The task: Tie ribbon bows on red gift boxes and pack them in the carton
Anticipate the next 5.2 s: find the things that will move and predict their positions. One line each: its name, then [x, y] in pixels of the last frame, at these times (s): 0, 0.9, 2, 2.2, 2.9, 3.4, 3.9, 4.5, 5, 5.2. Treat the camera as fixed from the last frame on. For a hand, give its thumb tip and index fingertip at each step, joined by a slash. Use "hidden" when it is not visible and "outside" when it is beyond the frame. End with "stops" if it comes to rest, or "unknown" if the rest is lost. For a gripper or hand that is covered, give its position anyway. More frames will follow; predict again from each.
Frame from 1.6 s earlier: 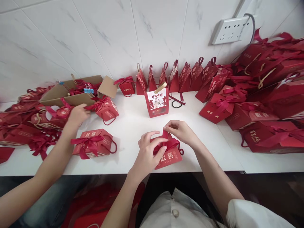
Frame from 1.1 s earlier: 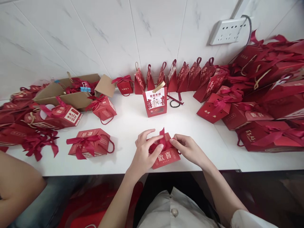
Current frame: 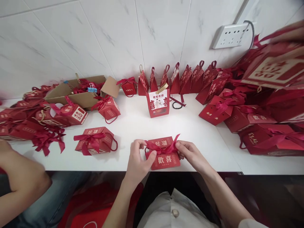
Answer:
red hexagonal gift box with ribbon bow: [163, 153] [167, 155] [164, 154] [158, 150] [147, 140] [136, 138] [135, 140] [136, 140] [135, 139] [132, 140]
left hand: [153, 150]/[149, 150] [162, 147]/[162, 150] [164, 177]/[144, 155] [149, 159]/[130, 147] [152, 148]/[128, 134] [130, 140]/[126, 132] [131, 150]/[134, 144] [134, 141]/[138, 139] [133, 141]/[134, 133] [133, 142]/[134, 134]
right hand: [175, 142]/[182, 153] [173, 142]/[176, 147] [183, 164]/[173, 137] [178, 169]/[169, 143] [162, 145]/[157, 133] [143, 150]/[144, 125] [138, 146]/[133, 127] [141, 126]/[150, 134] [140, 124]/[145, 130] [140, 125]/[145, 130]

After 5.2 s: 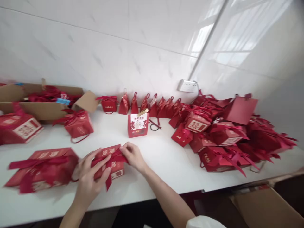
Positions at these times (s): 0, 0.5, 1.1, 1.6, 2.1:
left hand: [110, 167]/[111, 156] [101, 157]/[99, 162] [100, 157]/[97, 166] [95, 157]/[96, 162] [97, 155]/[98, 160]
right hand: [121, 145]/[124, 152] [114, 162]/[111, 153] [117, 170]/[111, 160] [123, 148]/[126, 154] [126, 148]/[128, 153]

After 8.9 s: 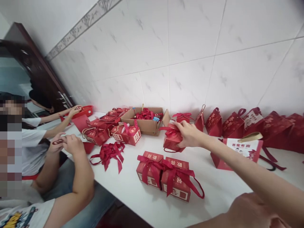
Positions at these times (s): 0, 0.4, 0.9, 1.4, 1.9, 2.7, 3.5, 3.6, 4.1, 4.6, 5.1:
small red gift box with ribbon bow: [174, 138] outside outside outside outside outside outside outside outside outside outside
left hand: [273, 209]/[277, 213] [246, 186]/[251, 187] [267, 202]/[273, 214] outside outside outside outside outside outside outside/[290, 223] outside
right hand: [178, 145]/[173, 123] outside/[299, 170] outside outside outside outside unknown

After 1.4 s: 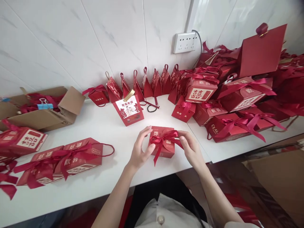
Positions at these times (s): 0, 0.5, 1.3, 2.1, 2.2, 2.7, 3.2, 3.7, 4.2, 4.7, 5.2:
small red gift box with ribbon bow: [162, 142] [160, 147] [160, 148] [160, 148] [160, 148] [161, 148] [157, 148] [158, 147] [159, 147] [174, 141] [221, 161]
left hand: [153, 143]/[154, 132] [149, 139]/[148, 144] [158, 145]/[160, 145] [159, 144]/[157, 146] [159, 145]/[157, 146] [158, 144]/[157, 146] [146, 141]/[143, 144] [145, 142]/[145, 151] [155, 145]/[144, 138] [140, 150]/[145, 144] [172, 142]/[178, 141]
right hand: [180, 136]/[176, 134] [172, 136]/[175, 144] [172, 149]/[178, 159] [169, 169]/[173, 187] [169, 161]/[169, 182] [158, 167]/[165, 182] [170, 135]/[174, 143] [171, 138]/[174, 146] [171, 165]/[170, 128] [182, 156]/[181, 129] [236, 193]/[245, 142]

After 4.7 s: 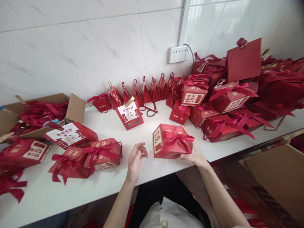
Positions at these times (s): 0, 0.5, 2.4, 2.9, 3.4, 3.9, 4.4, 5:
red hexagonal gift box with ribbon bow: [105, 154] [105, 154] [105, 154] [105, 154] [105, 154] [103, 159] [142, 127] [145, 127]
small red gift box with ribbon bow: [171, 141] [211, 156] hidden hidden hidden hidden hidden hidden
left hand: [140, 150]/[144, 145] [167, 140]/[173, 140] outside outside [171, 173]/[178, 169] [94, 166]/[82, 163] [126, 125]/[128, 130] [136, 128]/[135, 134]
right hand: [178, 154]/[177, 130] [223, 182]/[231, 138] outside outside [206, 171]/[212, 180] [117, 171]/[112, 143] [153, 135]/[143, 114] [155, 116]/[152, 119]

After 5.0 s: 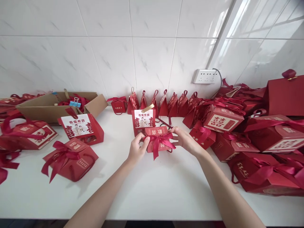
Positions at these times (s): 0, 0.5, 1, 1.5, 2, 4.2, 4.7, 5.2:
red hexagonal gift box with ribbon bow: [158, 139] [157, 140] [156, 139] [174, 142] hidden hidden hidden hidden
left hand: [148, 137]/[145, 144] [145, 137]/[142, 145] [145, 139]/[144, 143] [147, 141]/[145, 146] [221, 172]/[215, 174] outside [243, 219]/[265, 227] [145, 145]/[147, 137]
right hand: [174, 130]/[168, 133] [166, 132]/[169, 137] [162, 150]/[162, 124] [182, 154]/[188, 129] unknown

